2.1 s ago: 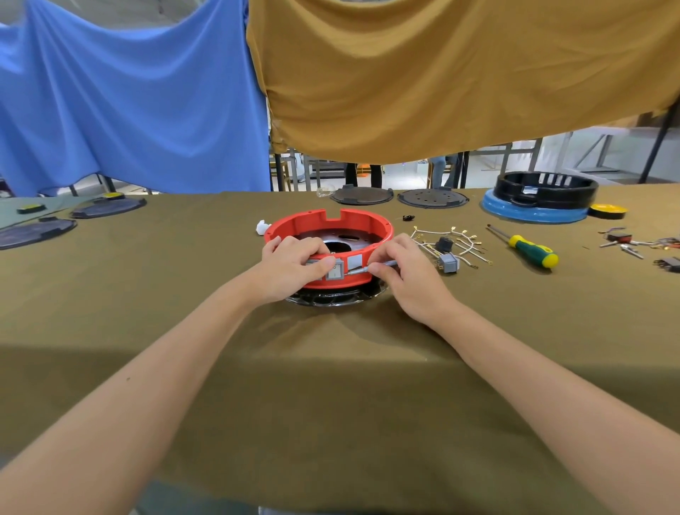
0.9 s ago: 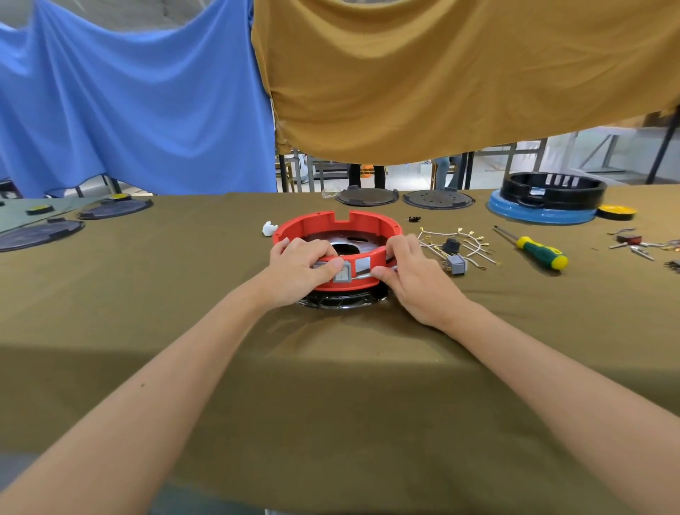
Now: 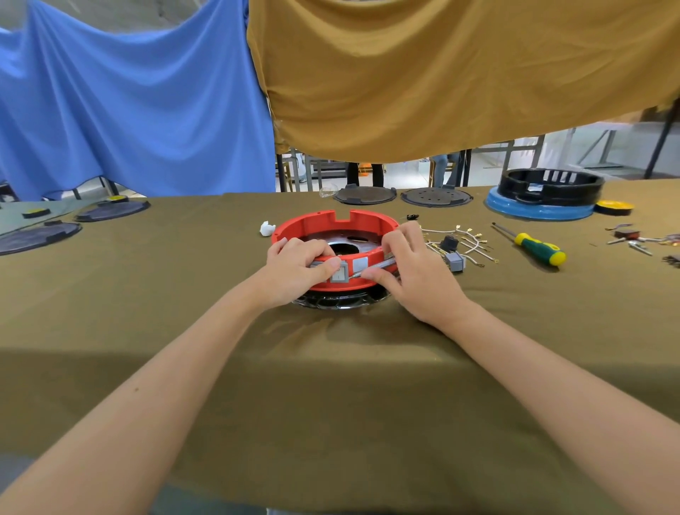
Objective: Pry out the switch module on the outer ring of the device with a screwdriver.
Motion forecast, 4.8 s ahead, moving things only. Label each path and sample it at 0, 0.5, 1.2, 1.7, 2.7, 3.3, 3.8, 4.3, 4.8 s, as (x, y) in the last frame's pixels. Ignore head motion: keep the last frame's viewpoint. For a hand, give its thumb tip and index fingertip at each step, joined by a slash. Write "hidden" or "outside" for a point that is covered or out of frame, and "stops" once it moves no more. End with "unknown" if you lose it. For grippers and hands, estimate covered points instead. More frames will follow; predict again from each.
red and black round device: (337, 257) (337, 257) (336, 256) (337, 256) (336, 256) (337, 256) (322, 254) (306, 259) (306, 260)
thin gray screwdriver: (374, 267) (375, 274) (369, 271) (364, 268) (368, 278) (356, 276) (378, 262) (383, 274) (380, 239)
gray switch module: (339, 272) (339, 272) (339, 272) (339, 272) (339, 272) (339, 272) (353, 266) (361, 258) (361, 259)
left hand: (335, 252)/(335, 263) (334, 252)/(335, 263) (336, 251)/(334, 263) (335, 250)/(335, 261) (335, 250)/(334, 263) (336, 251)/(336, 263) (337, 254)/(336, 261) (351, 253)/(352, 263) (349, 255)/(352, 261)
right hand: (363, 271)/(383, 255) (364, 276)/(389, 271) (360, 273)/(366, 241) (359, 264)/(369, 250) (364, 277)/(386, 267) (362, 268)/(375, 255) (381, 259)/(404, 257) (378, 269)/(379, 276) (370, 240)/(368, 248)

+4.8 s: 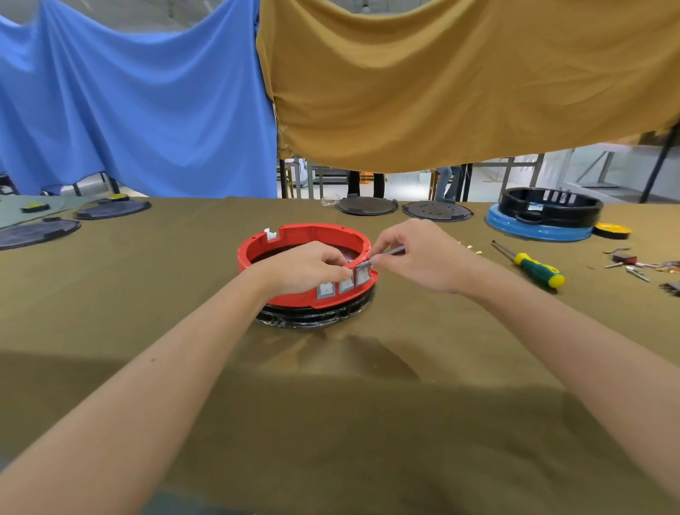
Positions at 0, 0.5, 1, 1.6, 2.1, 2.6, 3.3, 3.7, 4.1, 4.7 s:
thin gray screwdriver: (382, 256) (355, 258) (356, 260) (353, 259) (357, 268) (355, 261) (381, 288) (362, 296) (358, 286) (358, 292)
left hand: (350, 270)/(353, 275) (350, 273)/(352, 278) (351, 273)/(350, 281) (349, 275)/(339, 282) (351, 275)/(339, 289) (348, 274)/(338, 281) (353, 269)/(347, 285) stops
right hand: (373, 256)/(371, 264) (355, 246)/(365, 232) (359, 248)/(369, 240) (343, 242)/(343, 216) (349, 253)/(358, 255) (346, 248)/(349, 225) (382, 281)/(373, 286) (363, 300)/(356, 292) (353, 299)/(361, 286) (361, 298)/(357, 297)

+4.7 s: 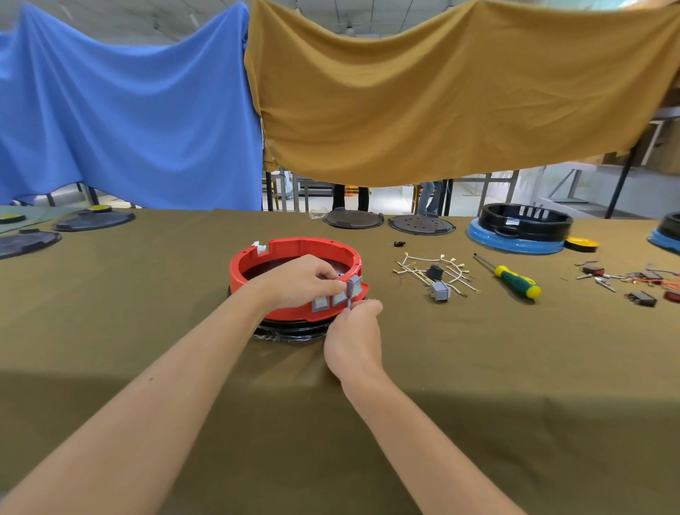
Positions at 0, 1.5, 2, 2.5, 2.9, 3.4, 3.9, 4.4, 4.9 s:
gray switch module: (354, 287) (352, 285) (351, 284) (351, 284) (351, 283) (352, 285) (353, 285) (354, 285) (377, 288)
left hand: (346, 282)/(340, 294) (344, 282)/(333, 296) (342, 280)/(332, 293) (344, 281)/(337, 291) (344, 281)/(345, 275) (344, 283)/(346, 279) stops
right hand: (352, 310)/(348, 309) (336, 307)/(340, 301) (362, 300)/(367, 299) (349, 303)/(349, 302) (358, 297)/(356, 300) (355, 311)/(358, 308) (341, 302)/(346, 297) (359, 296)/(366, 287) (379, 288)/(380, 286)

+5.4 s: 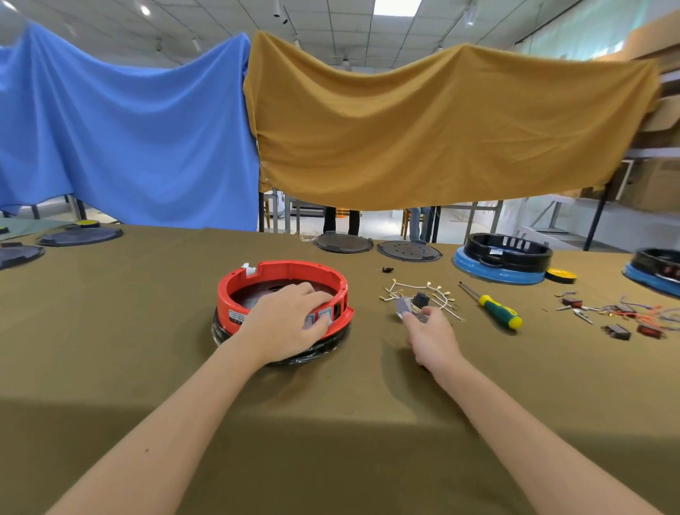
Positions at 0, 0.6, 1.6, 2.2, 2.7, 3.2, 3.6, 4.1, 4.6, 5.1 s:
red and black round device: (283, 308) (302, 306) (323, 312) stops
thin gray screwdriver: hidden (402, 314) (355, 280) (344, 281) (344, 282) (339, 284) (339, 284) (337, 288) (343, 292) (337, 293)
left hand: (329, 312)/(334, 294) (325, 316)/(320, 307) (328, 326)/(323, 311) (331, 327)/(321, 313) (332, 328)/(320, 313) (329, 323)/(321, 313) (329, 324)/(321, 314) (329, 324)/(321, 313) (324, 318)/(321, 313) (323, 317)/(322, 312)
right hand: (404, 312)/(414, 309) (399, 320)/(403, 315) (354, 264)/(349, 282) (333, 268)/(338, 286) (335, 265)/(339, 287) (328, 265)/(335, 288) (327, 265)/(337, 287) (328, 268)/(334, 292) (334, 276)/(337, 298) (328, 273)/(332, 298)

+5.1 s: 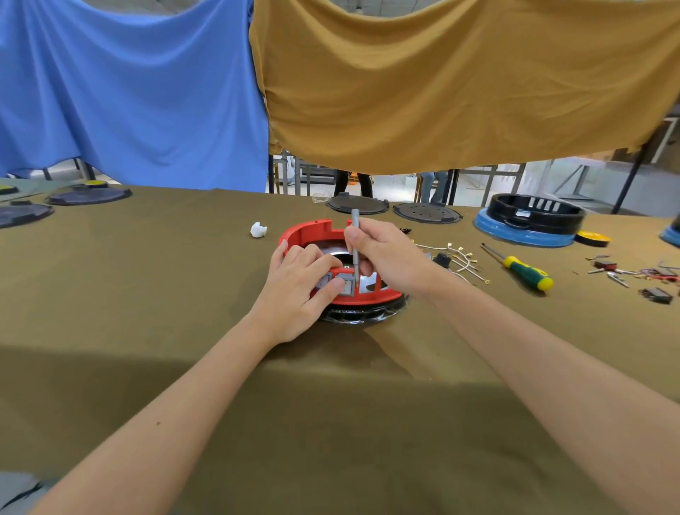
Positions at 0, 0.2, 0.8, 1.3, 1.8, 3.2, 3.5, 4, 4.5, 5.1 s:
thin gray screwdriver: (356, 246) (361, 249) (358, 249) (357, 246) (361, 232) (331, 251) (344, 236) (374, 246) (363, 245) (368, 247)
left hand: (340, 272)/(339, 269) (340, 273)/(338, 269) (340, 273)/(338, 267) (341, 273)/(338, 267) (350, 285)/(337, 264) (355, 288)/(341, 259) (355, 288)/(335, 267) (350, 283)/(341, 268) stops
right hand: (346, 225)/(351, 252) (354, 233)/(355, 253) (350, 227)/(352, 251) (349, 225)/(351, 249) (359, 213)/(352, 236) (314, 233)/(332, 254) (332, 221)/(339, 245) (369, 233)/(368, 247) (353, 228)/(357, 250) (359, 230)/(360, 254)

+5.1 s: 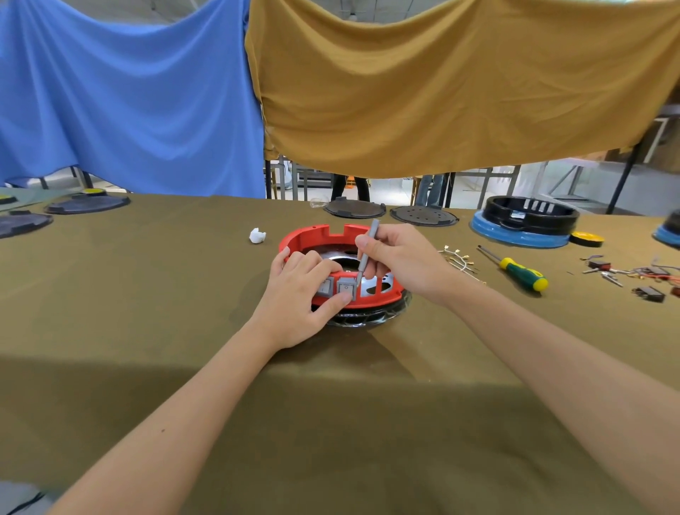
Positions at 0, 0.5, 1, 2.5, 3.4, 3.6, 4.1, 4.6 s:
red and black round device: (343, 274) (342, 273) (343, 274) (303, 272) (298, 273) stops
thin gray screwdriver: (367, 252) (361, 235) (333, 254) (376, 293) (362, 286) (359, 285) (364, 287) hidden
gray switch module: (346, 288) (346, 288) (346, 288) (362, 269) stops
left hand: (348, 288)/(339, 272) (348, 288)/(338, 273) (352, 288)/(334, 280) (348, 271)/(353, 261) (351, 273)/(356, 252) (348, 271)/(357, 254) (350, 272)/(359, 257) (351, 271)/(359, 260)
right hand: (357, 235)/(359, 259) (353, 219)/(352, 241) (319, 235)/(338, 262) (375, 288)/(374, 295) (345, 288)/(362, 282) (363, 291)/(363, 289) (368, 289)/(364, 288) (359, 279)/(364, 282)

